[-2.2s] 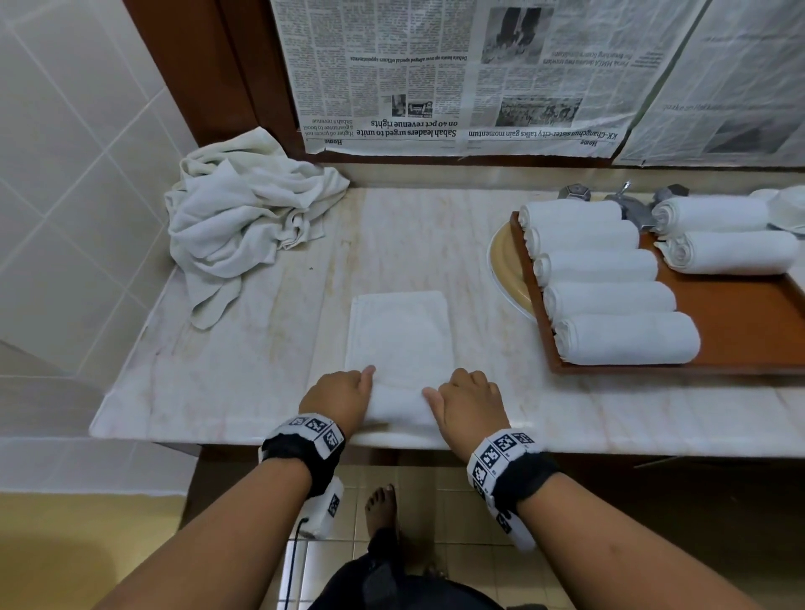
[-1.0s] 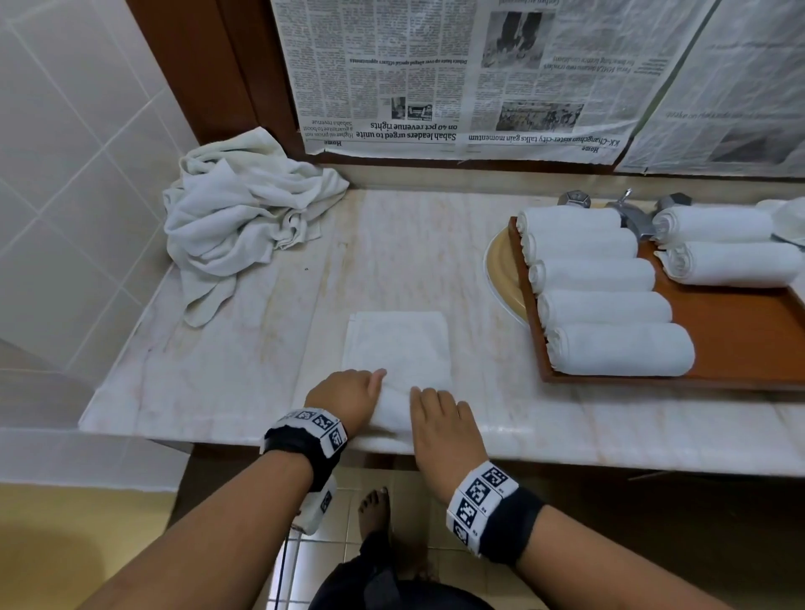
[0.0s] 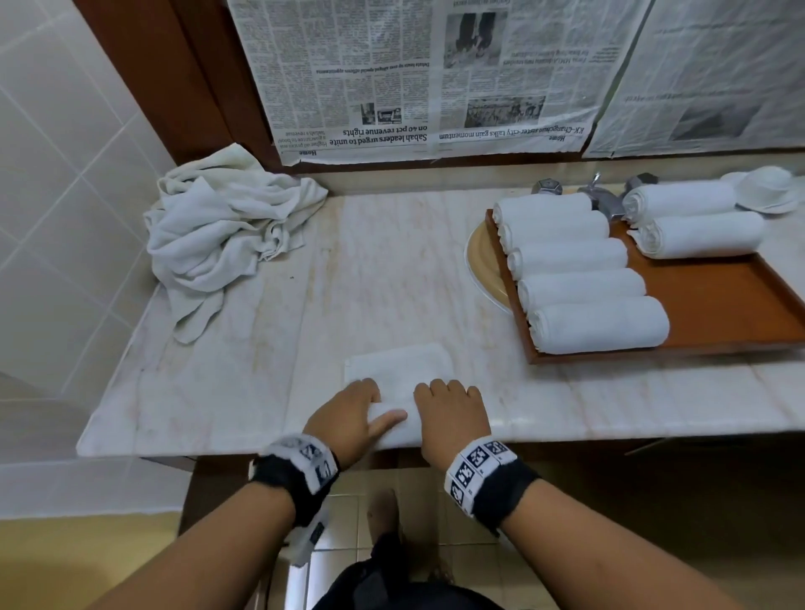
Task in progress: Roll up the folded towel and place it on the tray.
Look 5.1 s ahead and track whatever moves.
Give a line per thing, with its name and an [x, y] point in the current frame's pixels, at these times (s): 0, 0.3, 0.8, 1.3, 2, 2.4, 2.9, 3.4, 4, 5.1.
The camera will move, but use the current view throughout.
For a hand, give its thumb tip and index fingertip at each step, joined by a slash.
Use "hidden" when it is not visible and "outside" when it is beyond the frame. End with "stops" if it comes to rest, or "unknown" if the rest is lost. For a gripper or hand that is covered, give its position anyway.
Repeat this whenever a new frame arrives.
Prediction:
white hand towel: [399, 396] [393, 387] [391, 384] [377, 364] [351, 298] [448, 169] [794, 184] [780, 238] [772, 240] [782, 243]
left hand: [408, 420]/[377, 406] [407, 424]/[378, 394] [401, 440]/[367, 401] [382, 390]/[344, 350] [364, 275]/[369, 291] [457, 155]/[459, 162] [749, 200]/[701, 179] [719, 275]/[682, 247] [696, 249]/[660, 260] [683, 265]/[686, 265]
right hand: [430, 426]/[421, 395] [421, 413]/[422, 379] [403, 398]/[406, 366] [418, 414]/[414, 365] [367, 332]/[367, 332] [457, 245]/[447, 213] [774, 245]/[735, 221] [766, 274]/[744, 242] [752, 248]/[775, 248] [786, 270]/[753, 253]

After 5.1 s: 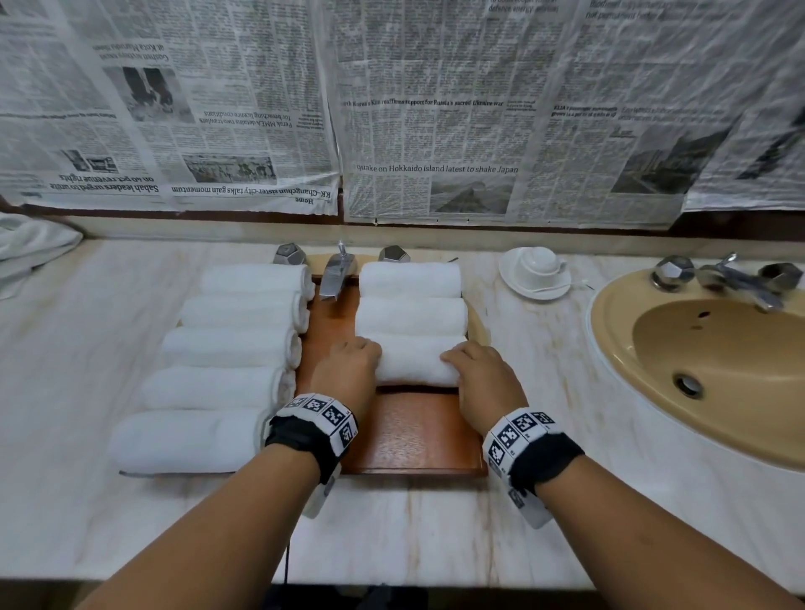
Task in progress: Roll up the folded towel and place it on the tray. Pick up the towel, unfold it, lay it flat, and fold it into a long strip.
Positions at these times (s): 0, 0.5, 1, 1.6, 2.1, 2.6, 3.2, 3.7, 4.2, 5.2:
white hand towel: [414, 360] [414, 363] [413, 364] [397, 367] [343, 337] hidden hidden hidden hidden hidden
crumpled white towel with label: [31, 245] [31, 245] [31, 245] [31, 245] [31, 245] outside outside outside outside [25, 335]
left hand: [359, 365]/[370, 362] [371, 373]/[360, 347] [370, 377]/[360, 334] [370, 369]/[362, 355] [30, 310]/[6, 329] outside outside outside outside outside
right hand: [468, 379]/[442, 356] [470, 386]/[458, 345] [465, 386]/[456, 341] [435, 373]/[428, 360] [122, 297]/[125, 301] outside outside outside outside [8, 365]/[6, 355]

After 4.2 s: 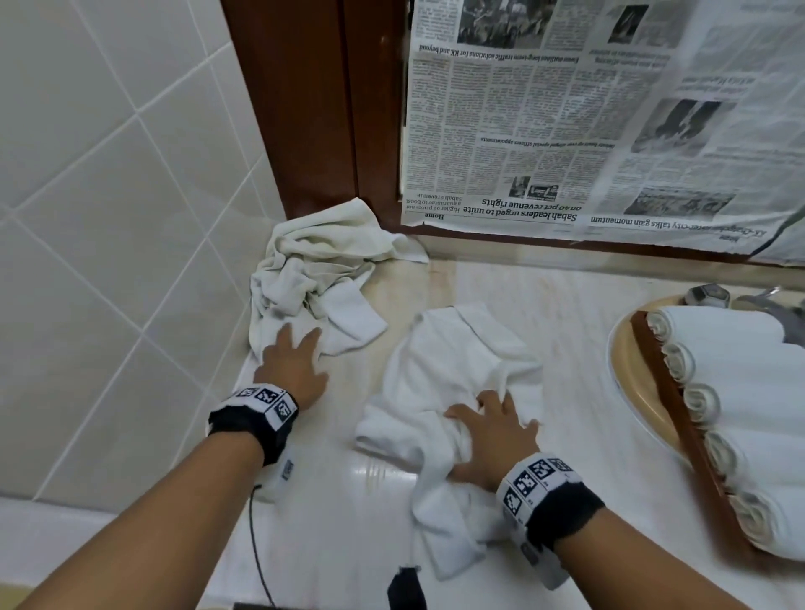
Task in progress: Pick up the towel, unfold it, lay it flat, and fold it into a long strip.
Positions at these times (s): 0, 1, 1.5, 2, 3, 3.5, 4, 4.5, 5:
white hand towel: hidden [288, 306] [326, 296] [320, 246] [304, 328] [508, 208] [444, 346] [667, 231] [534, 405]
crumpled white towel with label: [453, 409] [469, 368] [473, 373] [446, 350] [407, 259] [407, 259] [442, 281] [390, 286] [396, 270]
crumpled off-white towel: [321, 262] [366, 396] [363, 396] [359, 410] [262, 298] [289, 301] [304, 308] [304, 308] [317, 274]
left hand: [323, 376]/[315, 337] [358, 372]/[349, 364] [313, 334]/[268, 314] [273, 235]/[294, 222] [323, 388]/[325, 364] [353, 347]/[326, 309] [407, 400]/[418, 361] [372, 334]/[369, 303] [428, 319]/[453, 294]
right hand: [443, 471]/[450, 407] [501, 404]/[496, 393] [499, 411]/[483, 356] [403, 438]/[369, 395] [336, 291]/[336, 283] [552, 191]/[546, 201] [489, 360]/[501, 367] [745, 183]/[749, 206] [502, 479]/[539, 421]

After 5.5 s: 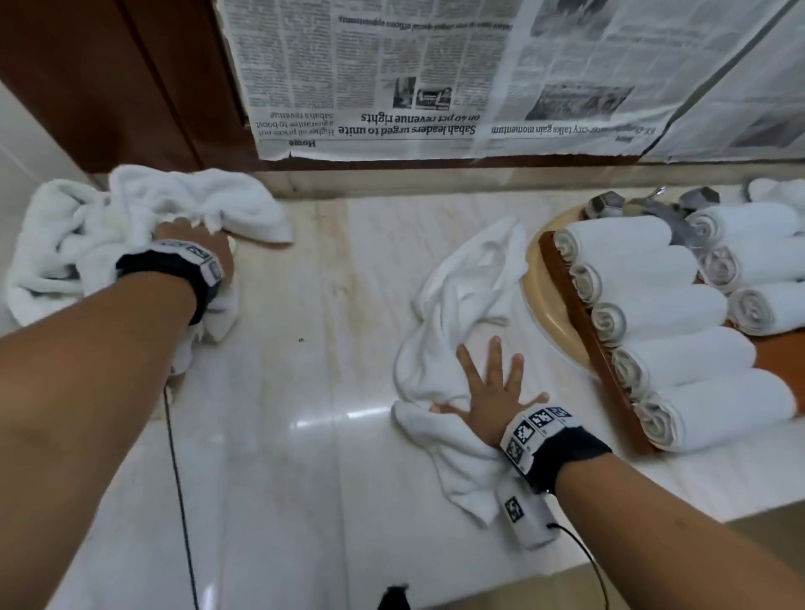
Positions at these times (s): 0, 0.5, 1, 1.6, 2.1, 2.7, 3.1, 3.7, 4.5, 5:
white hand towel: [455, 365] [438, 429] outside outside outside outside [498, 584] [432, 372] [413, 388] [406, 376]
crumpled white towel with label: [195, 226] [239, 251] [239, 251] [239, 251] [239, 251] [239, 251] [239, 251] [239, 251] [239, 251] [233, 223]
crumpled off-white towel: [69, 258] [102, 294] stops
left hand: [226, 255]/[220, 235] [449, 357]/[414, 357] [753, 596]/outside outside unknown
right hand: [430, 403]/[461, 347] [476, 553]/[462, 475] [698, 561]/[701, 472] outside outside outside [750, 476]/[727, 466] [590, 172]/[589, 153] [449, 307]/[447, 270] [442, 302]/[442, 266]

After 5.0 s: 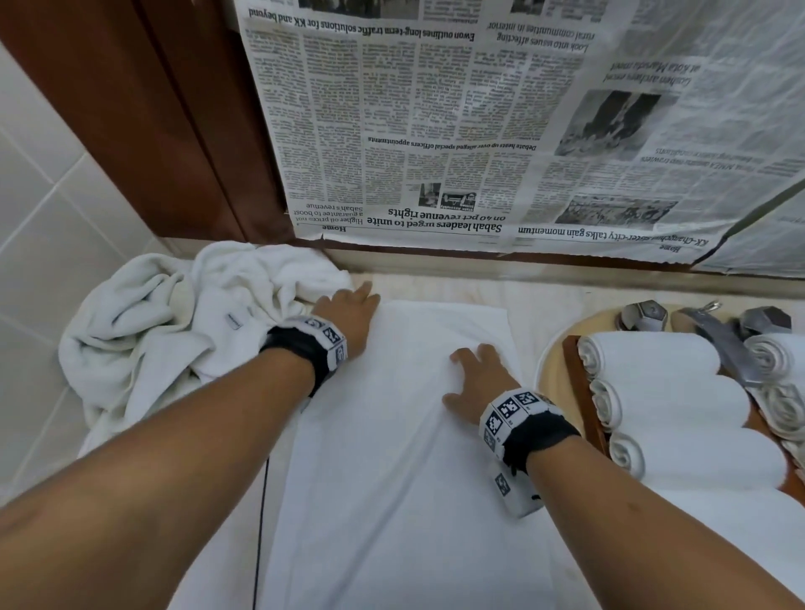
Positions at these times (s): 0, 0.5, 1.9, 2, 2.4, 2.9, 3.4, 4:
crumpled white towel with label: [258, 296] [216, 291] [231, 313] stops
crumpled off-white towel: [136, 340] [109, 336] [131, 380] stops
left hand: [354, 328]/[367, 294] [290, 293]/[289, 296] [356, 368]/[335, 332] [385, 388]/[372, 349] [369, 408]/[340, 369] [384, 462]/[353, 408] [386, 504]/[382, 437] outside/[370, 533]
right hand: [446, 394]/[454, 355] [437, 375]/[450, 341] [458, 384]/[477, 347] [435, 405]/[449, 362] [438, 428]/[458, 380] [426, 464]/[442, 408] [428, 507]/[448, 441] [418, 594]/[433, 517]

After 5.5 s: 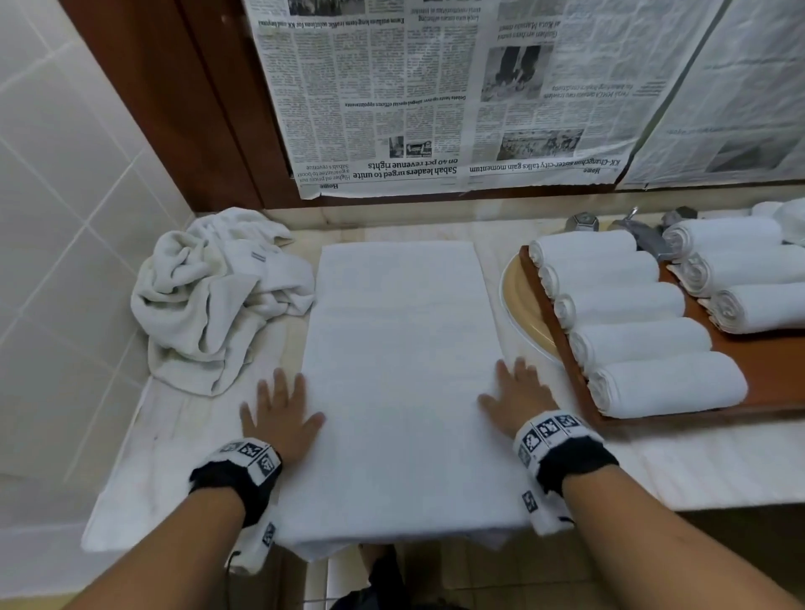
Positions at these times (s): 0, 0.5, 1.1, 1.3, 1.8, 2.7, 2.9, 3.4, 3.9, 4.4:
left hand: [330, 410]/[306, 373] [351, 352]/[339, 325] [363, 321]/[353, 292] [347, 299]/[324, 277] [364, 281]/[346, 256] [375, 270]/[367, 243] [361, 286]/[348, 263] [352, 336]/[329, 306] [368, 451]/[333, 403] [414, 501]/[382, 448]
right hand: [477, 394]/[492, 357] [436, 353]/[448, 320] [425, 327]/[430, 295] [440, 301]/[448, 275] [431, 291]/[441, 265] [410, 282]/[419, 252] [424, 303]/[429, 273] [454, 350]/[473, 315] [470, 438]/[483, 386] [506, 490]/[517, 434]

